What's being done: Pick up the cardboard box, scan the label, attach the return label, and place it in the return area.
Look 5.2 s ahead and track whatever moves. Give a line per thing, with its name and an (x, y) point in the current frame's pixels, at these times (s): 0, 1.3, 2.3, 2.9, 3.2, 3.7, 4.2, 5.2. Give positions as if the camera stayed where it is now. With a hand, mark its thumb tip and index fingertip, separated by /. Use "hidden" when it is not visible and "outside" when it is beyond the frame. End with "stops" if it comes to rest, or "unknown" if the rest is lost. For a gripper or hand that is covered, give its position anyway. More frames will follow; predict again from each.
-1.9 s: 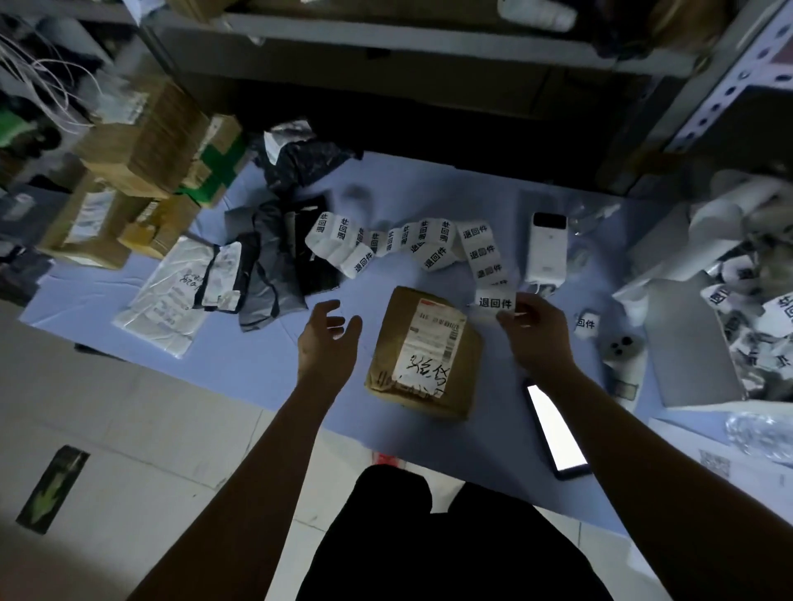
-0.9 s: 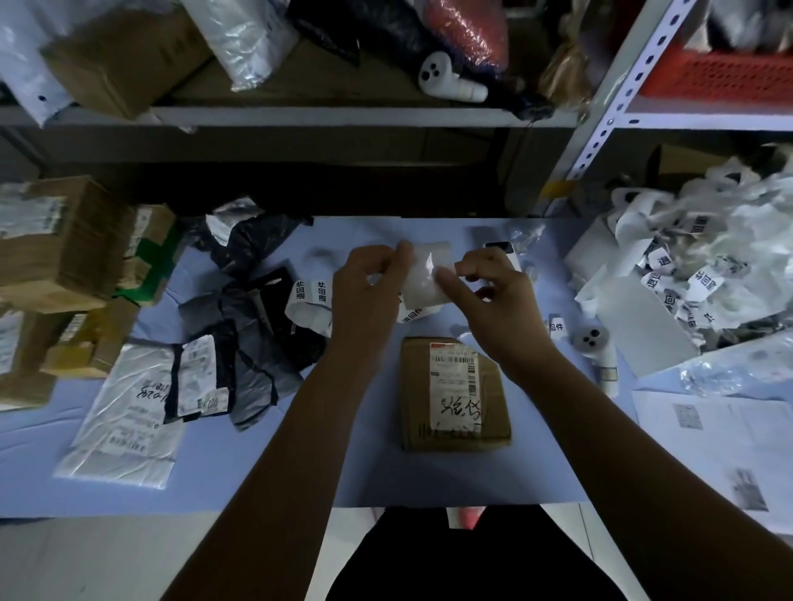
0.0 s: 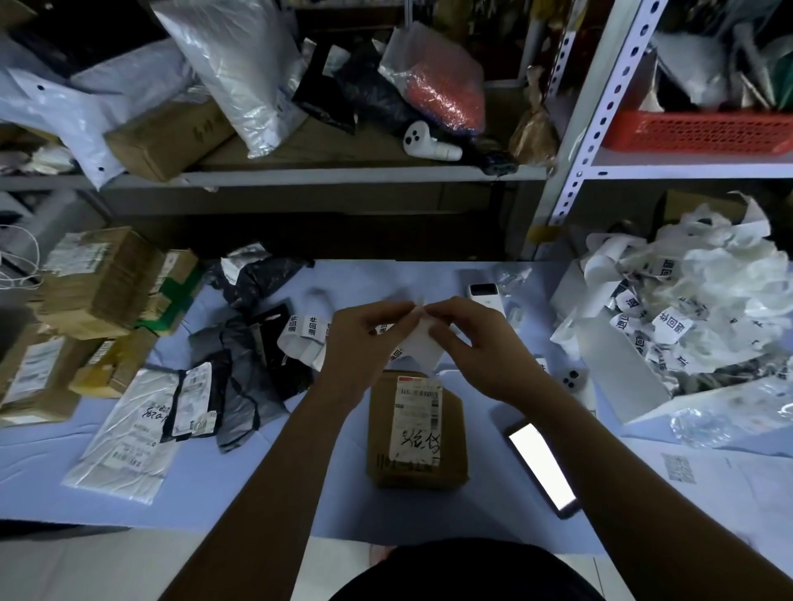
squarish cardboard box with handwritten label: (418, 430) (418, 430) (418, 430) (418, 430) (418, 430) (411, 426) (393, 448) outside
strip of return labels: (394, 347) (410, 331) (383, 334) stops
white return sticker: (420, 325) (408, 260) (396, 187) (403, 348) (398, 386) (397, 389) (375, 401) outside
left hand: (413, 315)/(413, 300) (387, 251)/(388, 243) (376, 201)/(378, 194) (389, 343)/(394, 352) (381, 384)/(378, 404) (380, 395)/(385, 382) (378, 473)/(353, 424) outside
right hand: (435, 323)/(423, 311) (506, 323)/(503, 305) (423, 199)/(439, 159) (413, 351)/(423, 341) (411, 382)/(410, 382) (429, 399)/(454, 390) (406, 459)/(421, 436) outside

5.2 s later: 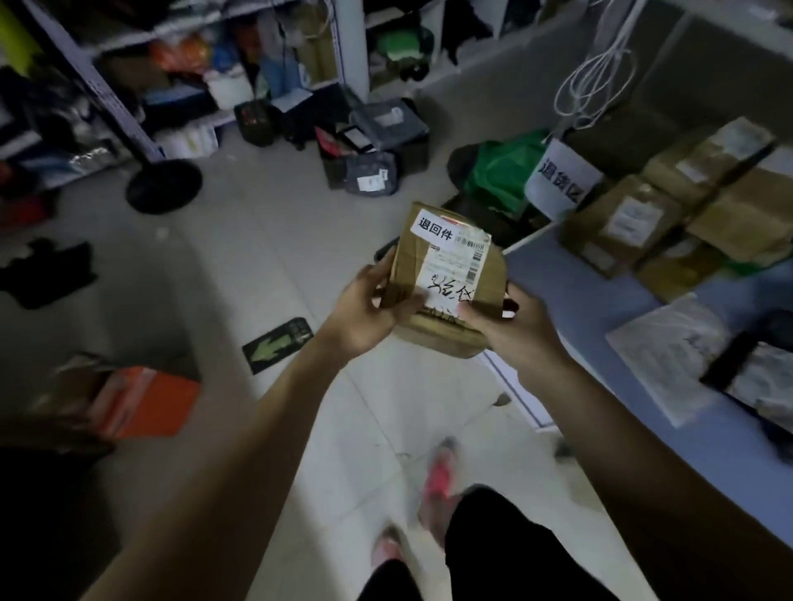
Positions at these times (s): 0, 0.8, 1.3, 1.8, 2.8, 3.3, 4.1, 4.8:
squarish cardboard box with handwritten label: (446, 279) (453, 174) (449, 212) (444, 231) (451, 230) stops
long cardboard box with pen marks: (753, 208) (753, 208) (753, 208) (753, 208) (753, 208) (753, 208) (753, 208) outside
white return sticker: (435, 229) (453, 155) (453, 199) (447, 218) hidden hidden hidden hidden
left hand: (429, 293)/(414, 245) (438, 168)/(440, 154) (435, 209)/(439, 200) (434, 226)/(436, 224) (488, 113)/(504, 82) (595, 122)/(639, 98) (731, 189)/(736, 167) outside/(789, 185)
right hand: (458, 308)/(469, 287) (449, 193)/(461, 191) (446, 221)/(458, 222) (442, 238)/(452, 240) (502, 157)/(510, 155) (604, 197)/(650, 185) (762, 253)/outside outside

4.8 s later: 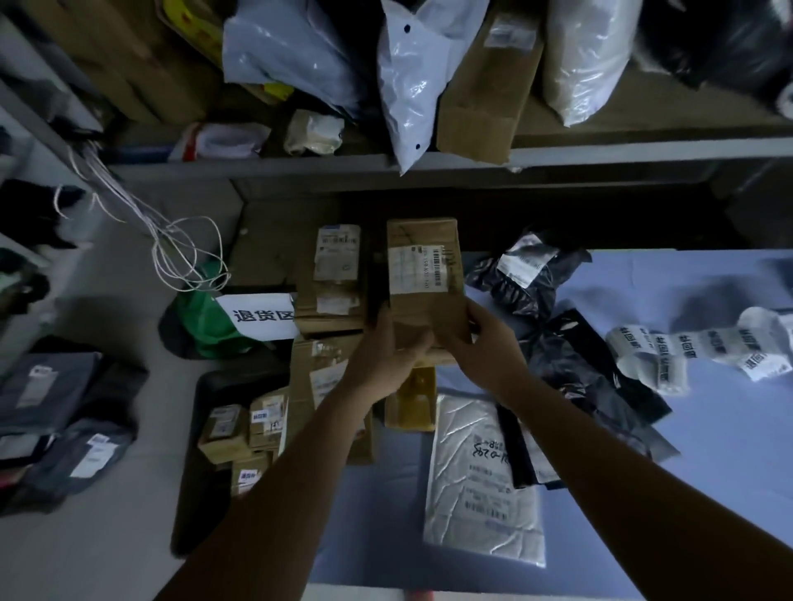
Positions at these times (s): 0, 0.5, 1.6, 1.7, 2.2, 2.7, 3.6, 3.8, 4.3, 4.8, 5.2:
long cardboard box with pen marks: (425, 285) (767, 381) outside outside outside outside outside outside outside outside outside
strip of return labels: (725, 346) (725, 346) (725, 346) (725, 346) (725, 346) (725, 346) (725, 346) (725, 346) (725, 346) (720, 343) outside
left hand: (434, 329)/(406, 295) outside/(723, 385) outside outside outside outside outside outside outside/(788, 469) outside/(785, 457) outside
right hand: (438, 331)/(448, 305) outside outside outside outside outside outside outside outside outside outside

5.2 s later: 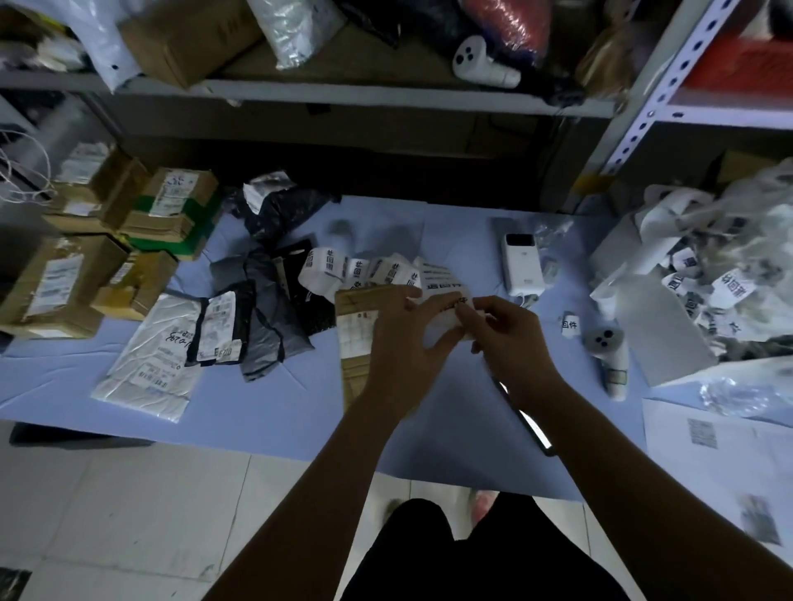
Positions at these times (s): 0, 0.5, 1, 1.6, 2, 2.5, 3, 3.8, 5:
long cardboard box with pen marks: (367, 341) (367, 341) (367, 341) (367, 341) (367, 341) (367, 341) (367, 341) (304, 315) outside
strip of return labels: (394, 273) (416, 282) (427, 288) stops
white return sticker: (451, 301) (509, 325) (526, 332) (464, 347) (389, 348) (367, 381) (380, 375) (321, 356) outside
left hand: (463, 323)/(455, 293) (525, 323)/(528, 305) (506, 324)/(513, 323) (445, 340)/(430, 331) (384, 352)/(371, 334) (360, 368)/(348, 332) (365, 376)/(373, 366) (298, 363)/(278, 335) outside
right hand: (463, 307)/(457, 311) (519, 323)/(508, 326) (533, 341)/(528, 352) (477, 327)/(462, 332) (402, 344)/(389, 331) (375, 382)/(383, 323) (384, 372)/(392, 357) (346, 341)/(332, 315) outside

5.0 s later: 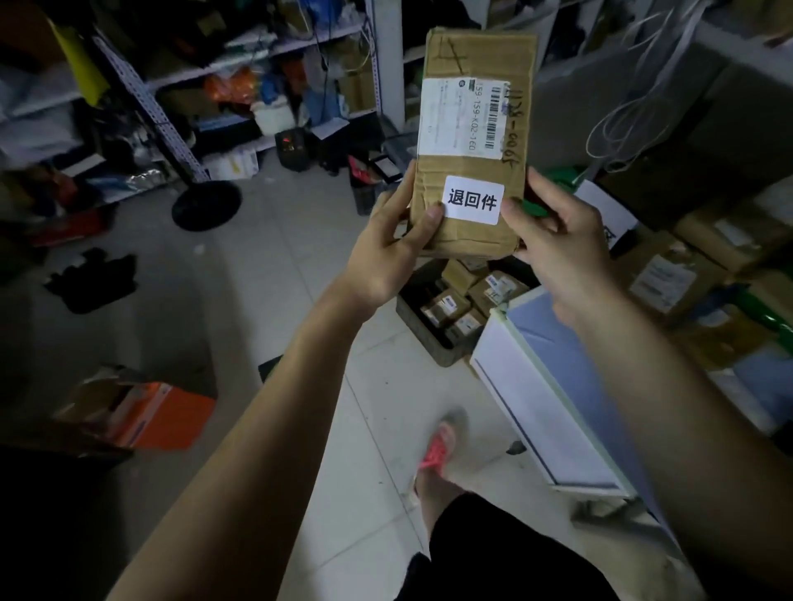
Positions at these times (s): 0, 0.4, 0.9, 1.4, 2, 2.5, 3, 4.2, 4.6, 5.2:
long cardboard box with pen marks: (475, 142) (470, 78) (463, 169) (438, 264) (432, 275) (432, 284) stops
flat cardboard box with shipping label: (660, 280) (660, 280) (660, 280) (660, 280) (660, 280) (660, 280) (660, 280) (652, 280) (665, 286) outside
white return sticker: (472, 200) (465, 123) (454, 191) (426, 278) (418, 287) stops
left hand: (440, 206)/(421, 162) (442, 116)/(442, 93) (442, 177)/(448, 173) (420, 266)/(425, 265) (422, 281)/(426, 274) (490, 181)/(506, 162) (568, 168)/(603, 146) (632, 289)/(627, 272) (632, 303)/(644, 276) outside
right hand: (502, 202)/(510, 159) (483, 112)/(489, 95) (460, 186)/(467, 182) (433, 272)/(440, 269) (426, 290)/(438, 291) (504, 209)/(516, 202) (587, 237)/(629, 229) (652, 286)/(675, 300) (667, 301)/(691, 305) outside

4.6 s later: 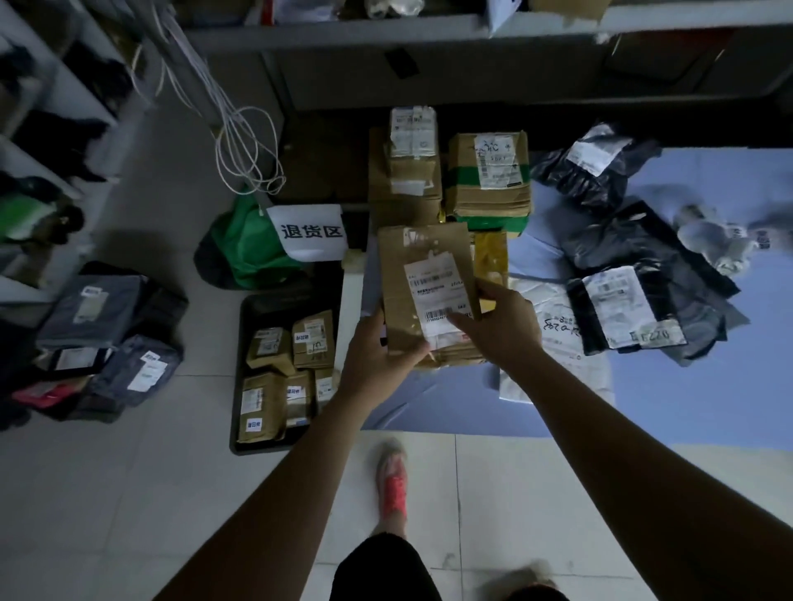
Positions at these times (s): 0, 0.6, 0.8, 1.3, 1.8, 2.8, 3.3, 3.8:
flat cardboard box with shipping label: (430, 292) outside outside outside outside outside outside outside
left hand: (430, 341)/(409, 303) outside outside outside outside outside outside outside
right hand: (446, 310)/(460, 289) outside outside outside outside outside outside outside

